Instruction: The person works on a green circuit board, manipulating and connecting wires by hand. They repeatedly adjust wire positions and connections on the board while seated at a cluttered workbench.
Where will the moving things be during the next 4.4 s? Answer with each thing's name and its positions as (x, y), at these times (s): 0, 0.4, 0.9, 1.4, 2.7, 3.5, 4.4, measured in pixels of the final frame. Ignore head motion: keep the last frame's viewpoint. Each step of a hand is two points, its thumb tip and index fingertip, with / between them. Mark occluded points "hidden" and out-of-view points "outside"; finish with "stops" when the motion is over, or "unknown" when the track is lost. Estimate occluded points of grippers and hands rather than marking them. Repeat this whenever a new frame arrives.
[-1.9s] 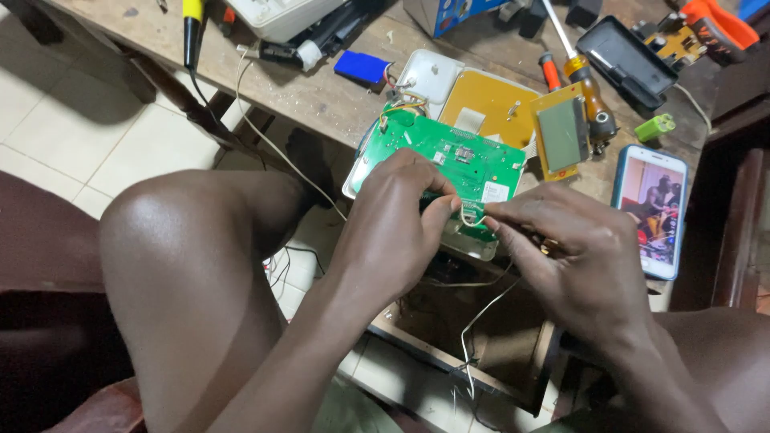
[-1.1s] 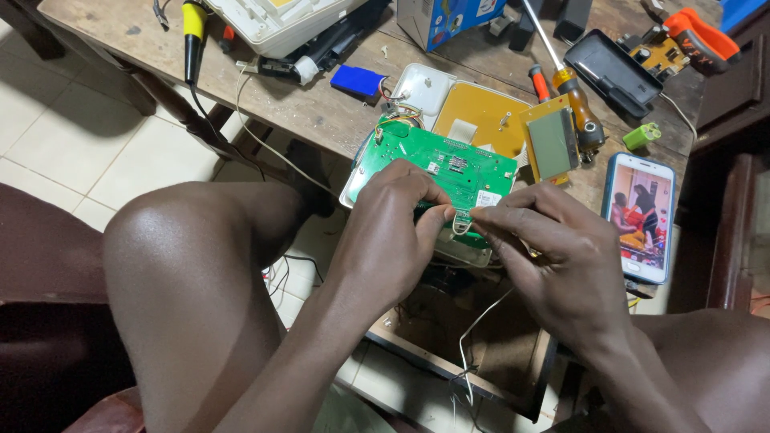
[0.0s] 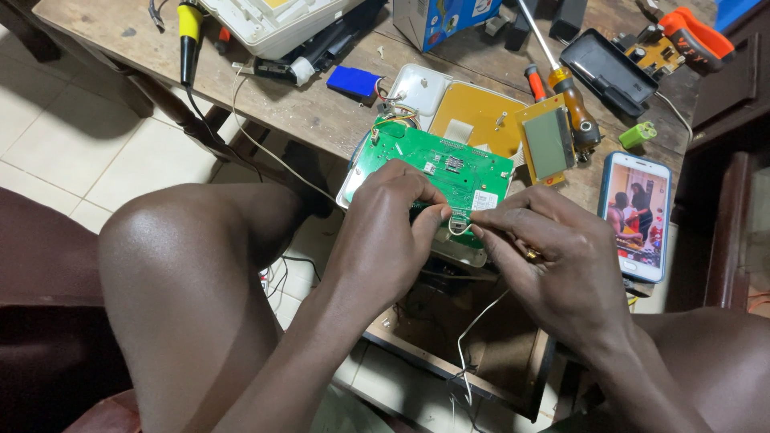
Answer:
small green circuit board with black connector: (462, 225) (463, 226) (462, 222) (463, 222) (461, 221) (430, 209) (433, 215)
short white wire: (457, 232) (458, 232) (458, 231) (459, 230) (457, 232) (439, 221) (438, 212)
left hand: (440, 209)/(443, 211) (440, 209)/(444, 209) (436, 206)/(442, 209) (437, 207)/(441, 209) (439, 208)/(440, 209) (389, 198)/(419, 165) (431, 176)/(420, 171)
right hand: (480, 228)/(471, 217) (483, 229)/(474, 218) (489, 229)/(478, 224) (490, 231)/(480, 225) (488, 229)/(476, 221) (459, 215)/(461, 207) (460, 208)/(459, 194)

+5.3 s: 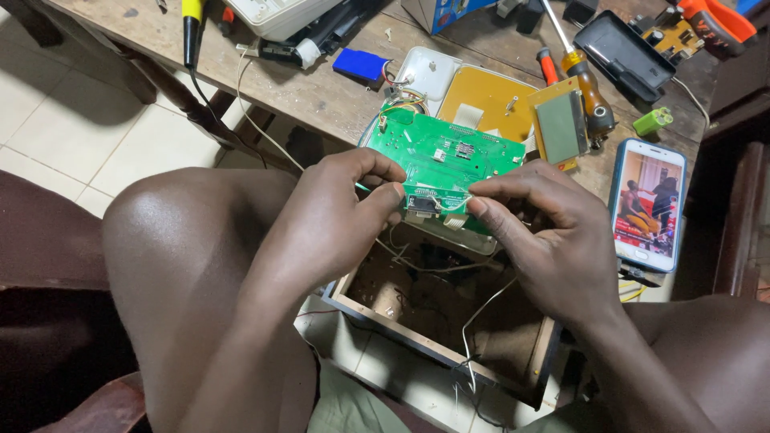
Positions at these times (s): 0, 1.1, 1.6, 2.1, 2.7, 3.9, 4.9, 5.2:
small green circuit board with black connector: (436, 201) (428, 204) (431, 214) (430, 230) (431, 252) (445, 263) (451, 268) (445, 266)
short white wire: (450, 208) (433, 221) (450, 214) (438, 254) (429, 280) (450, 282) (440, 285) (437, 280)
left hand: (395, 188)/(406, 187) (396, 215)/(400, 185) (393, 227)/(396, 196) (384, 240)/(393, 220) (390, 248)/(396, 233) (412, 273)/(418, 251) (422, 277)/(429, 264) (417, 274)/(426, 266)
right hand: (472, 203)/(471, 196) (454, 216)/(456, 210) (473, 205)/(473, 205) (464, 253)/(458, 243) (450, 293)/(448, 272) (478, 278)/(474, 269) (472, 288)/(459, 266) (477, 267)/(457, 253)

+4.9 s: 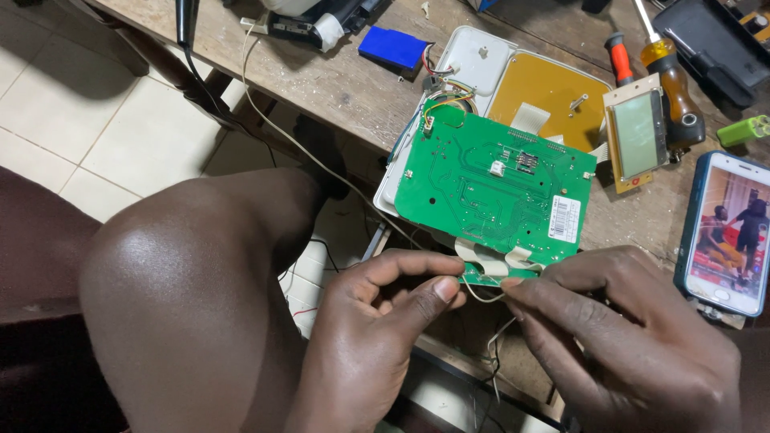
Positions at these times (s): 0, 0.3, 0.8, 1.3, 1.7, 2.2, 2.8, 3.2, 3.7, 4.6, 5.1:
small green circuit board with black connector: (493, 277) (486, 275) (490, 273) (486, 263) stops
short white wire: (484, 300) (480, 293) (470, 283) (477, 267) (489, 253) (490, 252) (489, 256) stops
left hand: (456, 284)/(463, 268) (450, 280)/(460, 270) (451, 278)/(460, 270) (450, 265)/(458, 258) (452, 264)/(458, 259) (454, 264)/(463, 257) (453, 262)/(458, 255) (451, 261)/(459, 257) (451, 260)/(459, 255) (446, 262)/(453, 258) (444, 259)/(452, 252)
right hand: (523, 305)/(508, 279) (530, 280)/(506, 262) (503, 268)/(485, 246) (498, 251)/(484, 240) (504, 243)/(487, 238) (503, 238)/(487, 236) (511, 240)/(494, 240) (506, 243)/(489, 242) (507, 244)/(486, 240) stops

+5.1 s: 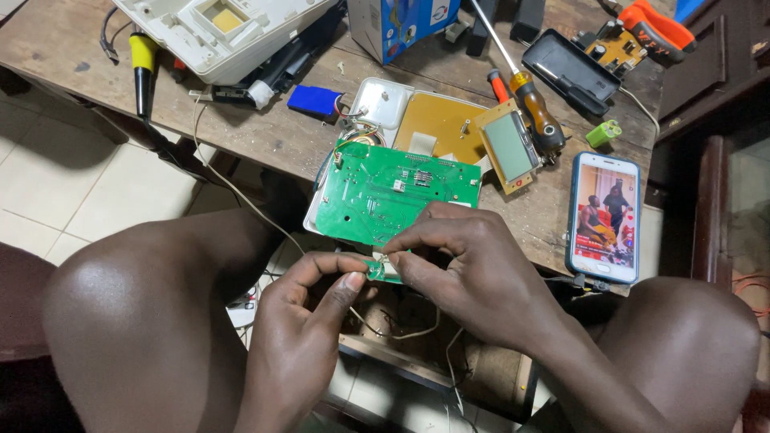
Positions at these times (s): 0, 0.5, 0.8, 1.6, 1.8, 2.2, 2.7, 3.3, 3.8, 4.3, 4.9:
short white wire: (381, 269) (379, 274) (376, 276) (375, 280) stops
right hand: (396, 255)/(381, 256) (392, 259)/(380, 258) (388, 259)/(380, 257) (393, 261)/(378, 261) (387, 265)/(376, 259) (397, 273)/(376, 263) (399, 259)/(384, 255) (394, 255)/(382, 251) (414, 255)/(386, 246) (424, 260)/(381, 251) (426, 262)/(381, 253)

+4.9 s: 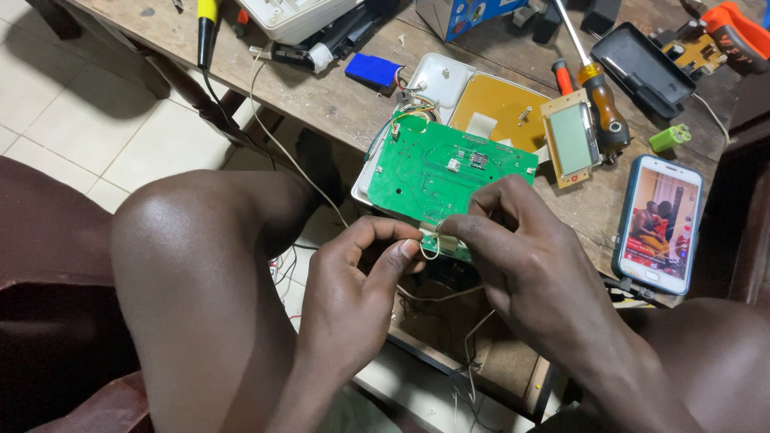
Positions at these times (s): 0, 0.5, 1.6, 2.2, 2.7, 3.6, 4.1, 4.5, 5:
small green circuit board with black connector: (448, 247) (447, 247) (437, 245) (444, 243) (446, 243) (446, 240) (451, 244) (450, 235) (444, 231)
short white wire: (431, 256) (430, 259) (428, 258) (428, 256) (429, 258) (431, 249) (437, 242) (437, 233) (430, 231)
left hand: (410, 243)/(421, 242) (411, 244)/(422, 241) (411, 243)/(421, 241) (410, 240)/(421, 238) (411, 238)/(419, 237) (410, 228)/(421, 227) (412, 216)/(420, 215) (412, 210)/(419, 210) (408, 206)/(416, 211)
right hand: (484, 243)/(442, 227) (489, 245)/(441, 230) (497, 279)/(444, 238) (476, 239)/(442, 225) (465, 253)/(459, 238) (468, 257)/(458, 241) (483, 259)/(460, 241) (475, 231)/(462, 220) (462, 230)/(452, 218)

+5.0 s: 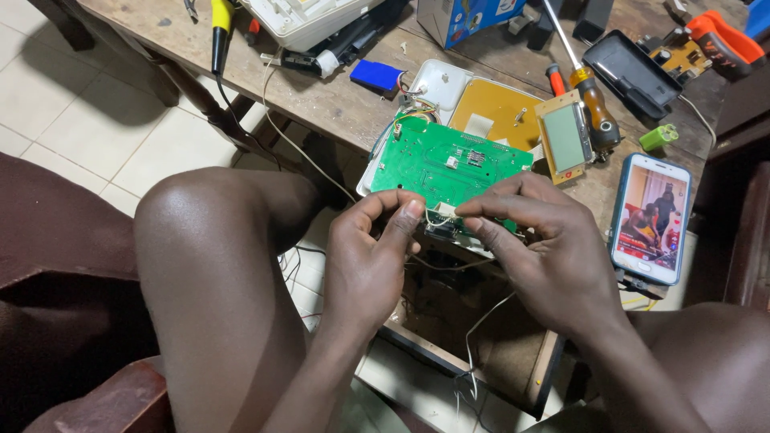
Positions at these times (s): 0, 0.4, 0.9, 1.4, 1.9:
right hand: (467, 222)/(457, 211) (472, 228)/(457, 213) (474, 234)/(462, 217) (472, 237)/(475, 217) (472, 238)/(477, 221)

